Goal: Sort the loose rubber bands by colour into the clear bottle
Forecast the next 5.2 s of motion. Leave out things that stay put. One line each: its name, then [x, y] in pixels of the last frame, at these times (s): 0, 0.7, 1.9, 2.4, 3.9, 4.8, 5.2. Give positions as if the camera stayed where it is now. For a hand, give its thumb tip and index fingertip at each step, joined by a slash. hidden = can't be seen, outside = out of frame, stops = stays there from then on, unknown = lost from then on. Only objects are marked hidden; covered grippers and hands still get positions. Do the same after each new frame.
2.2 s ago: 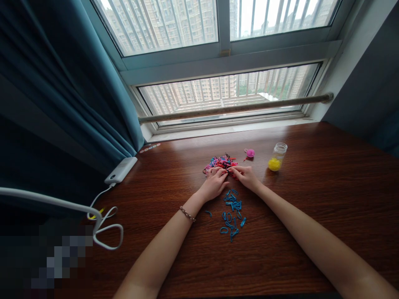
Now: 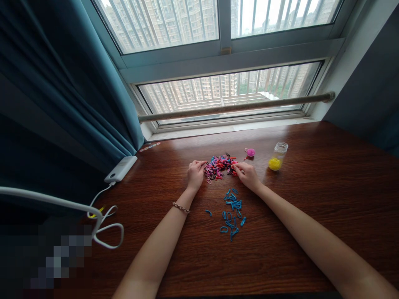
left hand: [205, 165]/[207, 162] [231, 187]/[233, 189] [212, 163]/[213, 156] [212, 164]/[215, 160] [205, 161]/[208, 159] stops
right hand: [235, 167]/[231, 168] [231, 164]/[226, 162] [239, 158]/[236, 161] [234, 162]/[231, 164] [237, 157]/[240, 161] [237, 159]/[235, 159] [236, 159]/[236, 161]

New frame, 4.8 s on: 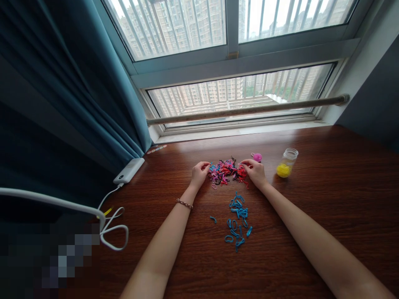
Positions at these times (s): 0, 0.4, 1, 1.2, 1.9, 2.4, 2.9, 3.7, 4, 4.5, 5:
pink rubber band: hidden hidden hidden hidden hidden [235, 221] hidden hidden hidden hidden [232, 210]
left hand: [210, 166]/[211, 165] [211, 167]/[211, 165] [210, 167]/[210, 167] [211, 168]/[210, 168] [214, 166]/[211, 167] [240, 203]/[238, 201] [232, 202]/[232, 202] [229, 200]/[234, 199] [213, 167]/[215, 165] [210, 171]/[215, 166] [209, 169]/[213, 167]
right hand: [243, 164]/[241, 164] [242, 164]/[243, 166] [243, 162]/[244, 168] [243, 162]/[244, 168] [240, 201]/[236, 201] [243, 189]/[238, 193] [243, 207]/[241, 211] [238, 226]/[236, 226] [237, 224]/[235, 225] [236, 234]/[238, 230] [235, 219]/[233, 219]

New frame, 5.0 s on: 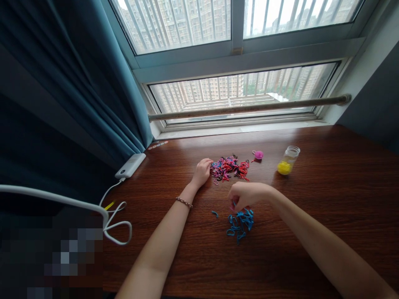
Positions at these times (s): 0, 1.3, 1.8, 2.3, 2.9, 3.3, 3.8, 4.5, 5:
pink rubber band: [234, 204] [229, 172] hidden hidden hidden hidden hidden hidden hidden
left hand: [211, 165]/[215, 163] [229, 172]/[230, 171] [202, 231]/[206, 224] unknown
right hand: [237, 213]/[235, 213] [230, 179]/[229, 173] [227, 192]/[231, 196] [224, 220]/[221, 216] [251, 225]/[244, 227] [254, 219]/[248, 217] [251, 215]/[246, 215] [240, 217]/[234, 208] [237, 221]/[229, 213]

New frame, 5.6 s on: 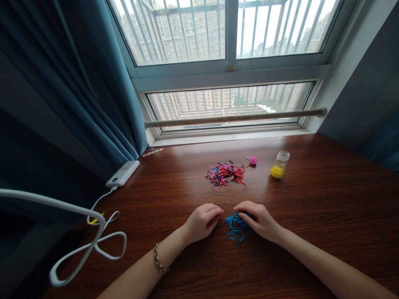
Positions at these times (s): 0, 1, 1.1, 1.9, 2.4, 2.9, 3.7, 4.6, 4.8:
left hand: [218, 218]/[225, 215] [213, 175]/[217, 167] [213, 174]/[216, 167] [214, 173]/[217, 173] [212, 173]/[214, 173] [210, 171]/[213, 171] [208, 170]/[209, 169] stops
right hand: [242, 215]/[235, 213] [227, 180]/[224, 180] [228, 178]/[225, 181] [230, 172]/[228, 171] [230, 172]/[228, 171] [233, 170]/[229, 171] [236, 169]/[232, 169] [238, 166]/[233, 167] [239, 167]/[236, 165]

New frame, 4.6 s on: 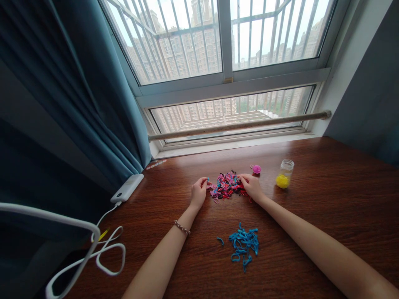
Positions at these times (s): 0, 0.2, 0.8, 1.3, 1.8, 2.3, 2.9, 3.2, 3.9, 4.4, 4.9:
blue rubber band: [208, 181] [208, 181] [209, 181] [210, 181] [221, 185] [242, 217] [244, 221] stops
blue rubber band: hidden hidden hidden hidden hidden hidden hidden [218, 185] [218, 185] [220, 188] [227, 208]
left hand: [208, 180]/[209, 180] [208, 180]/[209, 180] [209, 181]/[211, 181] [208, 181]/[211, 182] [221, 187]/[222, 187] [244, 216]/[246, 213] [209, 185]/[212, 184] [213, 186]/[216, 186] [213, 186]/[214, 186] [219, 187]/[222, 190] [212, 183]/[213, 191]
right hand: [240, 177]/[236, 178] [242, 177]/[239, 176] [248, 171]/[247, 172] [249, 171]/[247, 173] [248, 171]/[246, 173] [248, 171]/[246, 173] [240, 178]/[239, 176] [234, 198]/[234, 204] [236, 185]/[232, 183] [239, 180]/[234, 179] [244, 175]/[240, 180]

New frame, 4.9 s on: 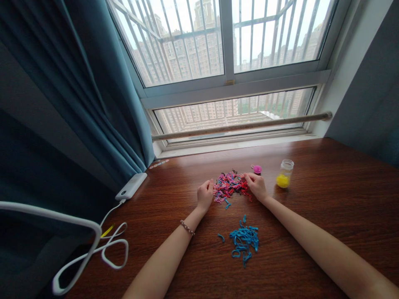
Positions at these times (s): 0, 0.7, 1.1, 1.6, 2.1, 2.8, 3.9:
left hand: [213, 182]/[215, 190] [220, 194]/[219, 194] [219, 192]/[219, 192] [218, 190]/[217, 190] [225, 189]/[224, 188] [216, 182]/[216, 183] [225, 191]/[225, 192]
right hand: [245, 174]/[241, 179] [228, 204]/[227, 208] [232, 191]/[231, 199] [236, 182]/[231, 187] [233, 186]/[227, 188] [234, 188]/[233, 202] [243, 177]/[238, 183]

